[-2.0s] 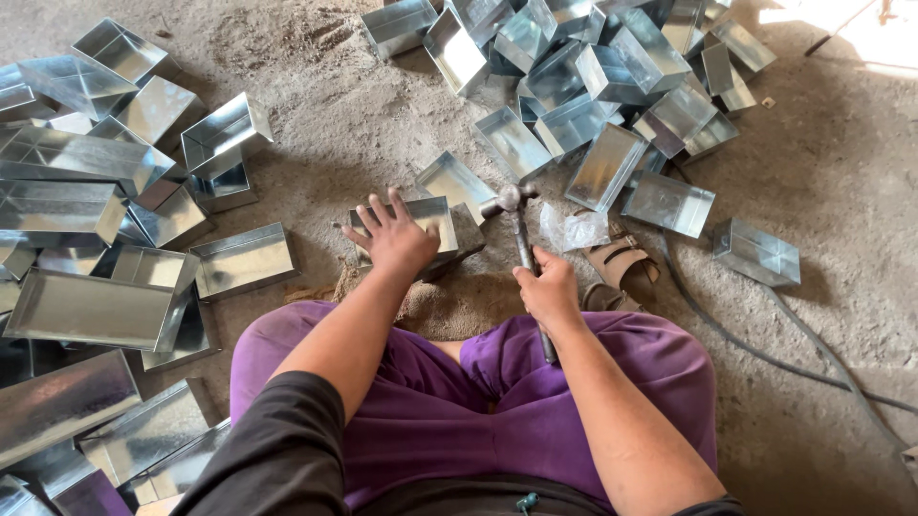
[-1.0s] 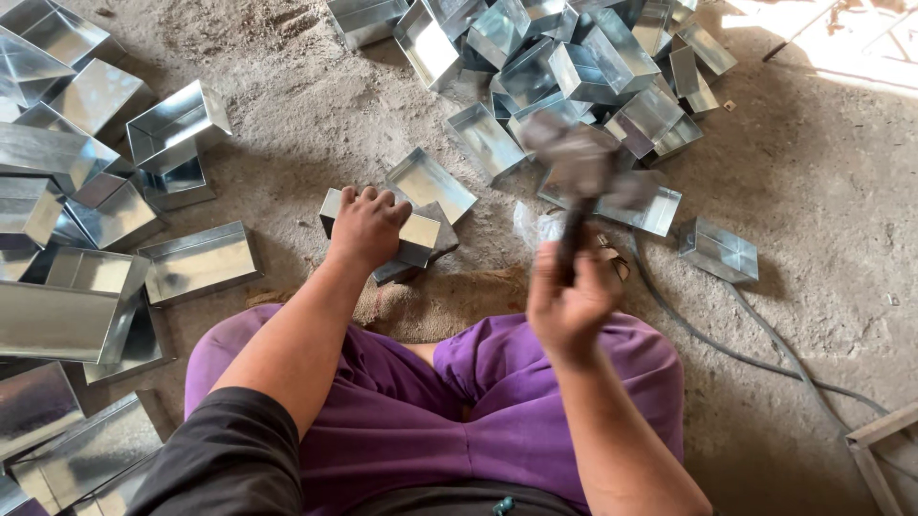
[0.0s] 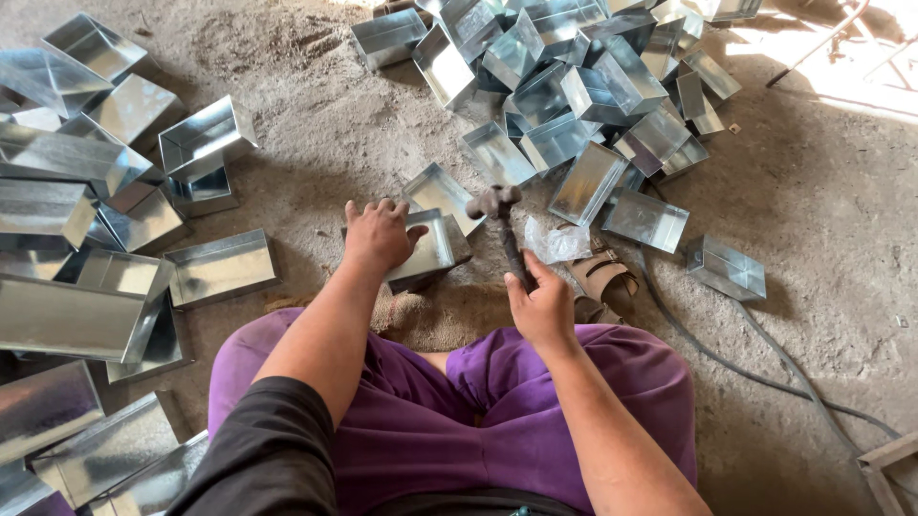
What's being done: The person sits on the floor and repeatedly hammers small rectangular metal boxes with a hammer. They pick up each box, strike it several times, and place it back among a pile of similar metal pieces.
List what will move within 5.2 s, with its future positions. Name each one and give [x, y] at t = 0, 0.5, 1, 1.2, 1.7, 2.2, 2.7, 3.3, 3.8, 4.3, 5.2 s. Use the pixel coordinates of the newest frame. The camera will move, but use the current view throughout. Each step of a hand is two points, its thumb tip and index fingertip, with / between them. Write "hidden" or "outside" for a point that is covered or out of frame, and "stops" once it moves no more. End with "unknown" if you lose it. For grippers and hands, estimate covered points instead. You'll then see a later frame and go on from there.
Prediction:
ball-peen hammer: [511, 244] [485, 265] [788, 303] [595, 244] [484, 260] [509, 252] [505, 273] [506, 266] [482, 262] [451, 277] [455, 280]
rectangular sheet-metal box: [412, 249] [411, 241] [385, 256] [389, 261] [387, 262] [401, 241] [399, 237] [399, 208] [410, 234] [396, 215] [392, 225]
left hand: [424, 227]/[404, 204] [409, 292]/[404, 201] [389, 248]/[367, 234] [391, 252]/[375, 239] [394, 259]/[374, 231] [392, 278]/[400, 202] [394, 279]/[397, 202] [385, 227]/[375, 223] [386, 251]/[376, 234] [361, 201]/[363, 215] [363, 217]/[360, 209]
right hand: [507, 271]/[519, 244] [497, 289]/[500, 263] [726, 288]/[793, 255] [563, 280]/[564, 268] [491, 287]/[499, 261] [508, 272]/[513, 250] [500, 293]/[501, 295] [499, 288]/[501, 281] [488, 291]/[494, 261] [467, 301]/[463, 270] [469, 302]/[467, 269]

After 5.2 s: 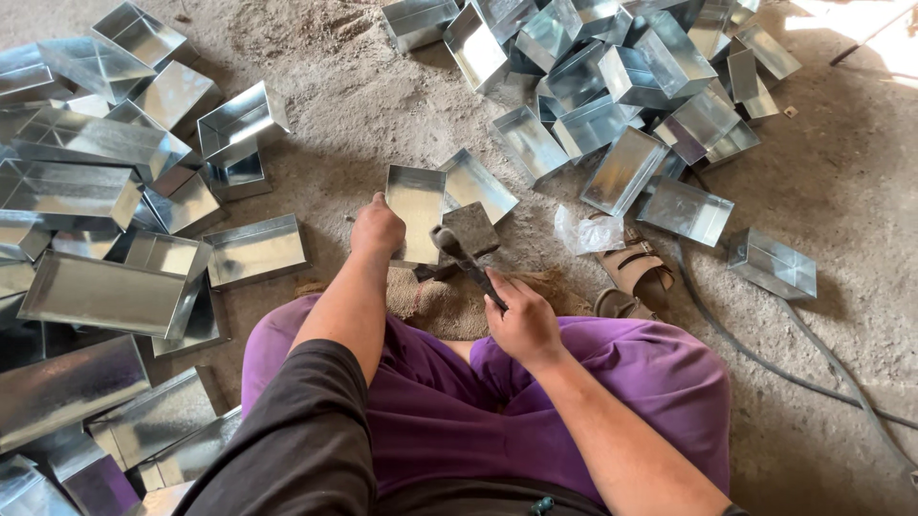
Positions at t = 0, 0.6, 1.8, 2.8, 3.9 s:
ball-peen hammer: [475, 271] [483, 274] [511, 258] [525, 225] [540, 239]
rectangular sheet-metal box: [413, 215] [415, 219] [419, 255] [424, 251] [450, 222]
left hand: [385, 206]/[382, 198] [386, 209]/[382, 193] [423, 242]/[394, 232] [428, 221]/[406, 222] [430, 201]/[427, 180]
right hand: [489, 294]/[487, 261] [493, 301]/[497, 272] [517, 281]/[519, 254] [524, 250]/[538, 220] [541, 267]/[549, 243]

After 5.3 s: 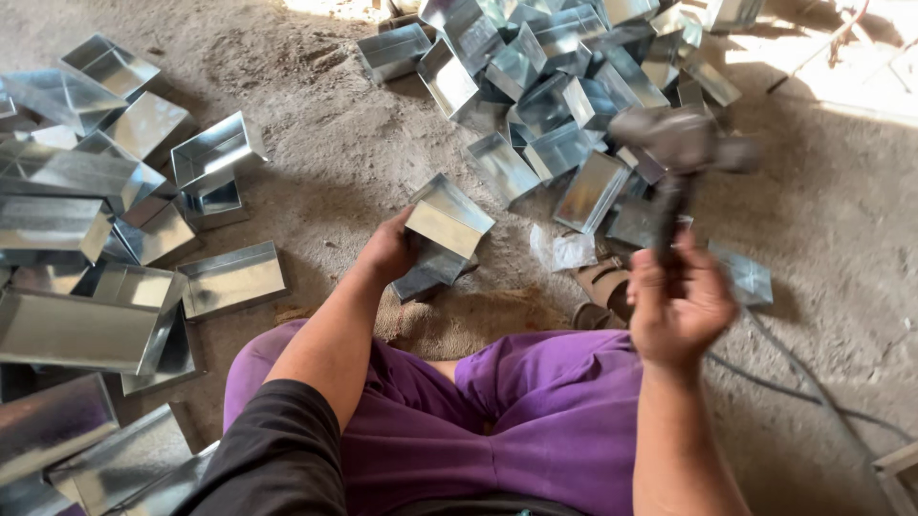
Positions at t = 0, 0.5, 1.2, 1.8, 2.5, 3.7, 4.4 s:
ball-peen hammer: [670, 208] [552, 243] [541, 239] [540, 262] [499, 293] [469, 285] [459, 282]
rectangular sheet-metal box: [436, 245] [434, 247] [413, 276] [418, 272] [410, 236] [399, 229] [401, 222]
left hand: [417, 232]/[426, 210] [424, 228]/[432, 207] [387, 267]/[389, 261] [399, 250]/[394, 250] [386, 222]/[376, 229] [370, 225]/[364, 228] [374, 223]/[366, 225]
right hand: [649, 261]/[669, 241] [550, 280]/[563, 258] [538, 265]/[545, 251] [534, 280]/[543, 265] [501, 311]/[506, 285] [477, 308]/[477, 280] [470, 305]/[469, 281]

